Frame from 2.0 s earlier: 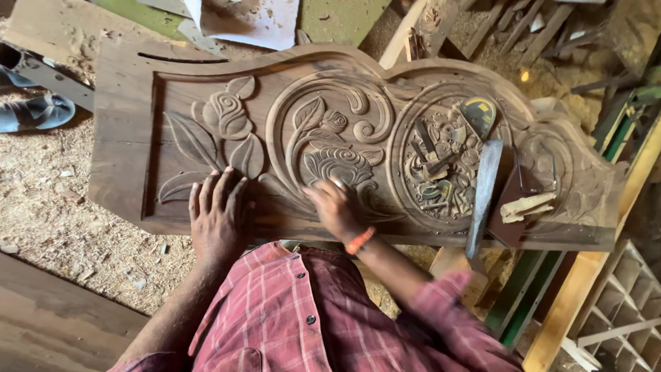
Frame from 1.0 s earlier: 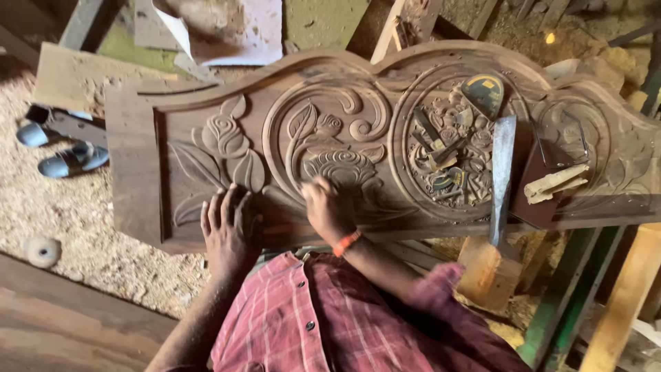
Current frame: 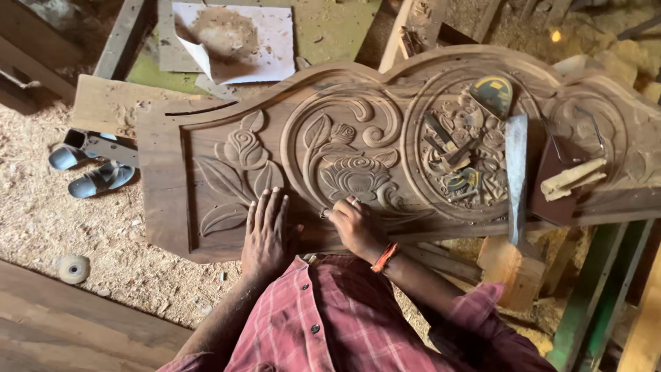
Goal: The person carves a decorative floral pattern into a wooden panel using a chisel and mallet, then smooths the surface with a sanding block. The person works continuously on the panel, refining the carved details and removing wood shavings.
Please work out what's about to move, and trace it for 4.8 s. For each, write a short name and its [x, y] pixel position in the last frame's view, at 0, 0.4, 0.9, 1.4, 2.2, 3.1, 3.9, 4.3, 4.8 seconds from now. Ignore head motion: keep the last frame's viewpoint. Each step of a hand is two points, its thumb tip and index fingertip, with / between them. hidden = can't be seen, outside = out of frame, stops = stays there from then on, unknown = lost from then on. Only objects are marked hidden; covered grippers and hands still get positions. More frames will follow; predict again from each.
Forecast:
small folded piece of sandpaper: [325, 214] [309, 194] [305, 192] [301, 181] [290, 180] [313, 105] [311, 94] [336, 92] [295, 107]
right hand: [326, 212]/[322, 210] [307, 192]/[307, 192] [306, 191]/[305, 189] [303, 178]/[301, 181] [292, 178]/[293, 180] [318, 103]/[314, 106] [324, 94]/[318, 93] [338, 88]/[337, 92] [310, 101]/[305, 103]

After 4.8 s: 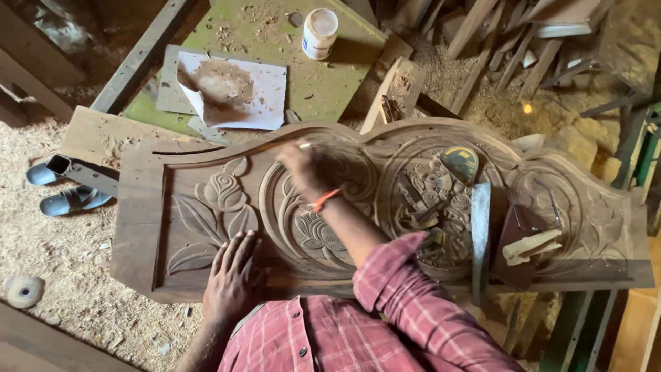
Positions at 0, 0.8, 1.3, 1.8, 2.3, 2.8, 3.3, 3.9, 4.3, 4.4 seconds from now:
small folded piece of sandpaper: [282, 157] [269, 165] [276, 265] [282, 265] [273, 228] [275, 230] [274, 234] [268, 195] [275, 213] [273, 189]
left hand: [268, 268]/[256, 236] [265, 270]/[255, 238] [264, 276]/[270, 251] [277, 260]/[281, 258] [277, 227]/[265, 235] [276, 224]/[266, 240] [279, 226]/[269, 241] [275, 194]/[263, 209] [277, 207]/[267, 221] [275, 191]/[265, 205]
right hand: [297, 154]/[292, 154] [274, 160]/[278, 168] [288, 277]/[280, 273] [321, 271]/[318, 265] [380, 248]/[380, 242] stops

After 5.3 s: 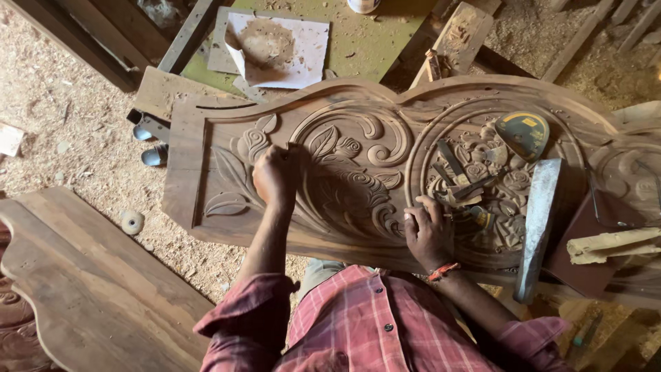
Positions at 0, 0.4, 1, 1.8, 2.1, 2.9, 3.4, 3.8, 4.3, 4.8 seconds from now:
small folded piece of sandpaper: [292, 149] [304, 151] [291, 177] [315, 125] [307, 140] [348, 133] [351, 200] [340, 200] [351, 145] [336, 134]
left hand: [296, 151]/[286, 166] [303, 151]/[295, 159] [292, 173]/[285, 177] [320, 128]/[319, 126] [310, 143]/[311, 140] [349, 136]/[349, 136] [348, 199]/[349, 193] [335, 191]/[338, 191] [327, 173]/[297, 148] [328, 172]/[298, 148]
right hand: [408, 216]/[409, 210] [406, 218]/[408, 213] [399, 223]/[401, 216] [398, 226]/[399, 219] [398, 224]/[400, 220] [398, 218]/[401, 213] [357, 204]/[355, 194] [352, 209]/[345, 204] [355, 145]/[345, 139] [344, 136]/[333, 133]

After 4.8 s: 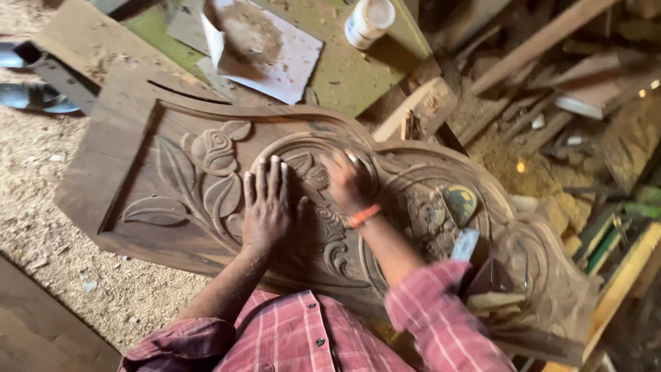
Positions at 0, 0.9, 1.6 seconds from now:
small folded piece of sandpaper: [322, 161] [322, 164] [334, 186]
right hand: [329, 165]/[319, 159] [334, 163]/[324, 165] [331, 201]/[330, 188]

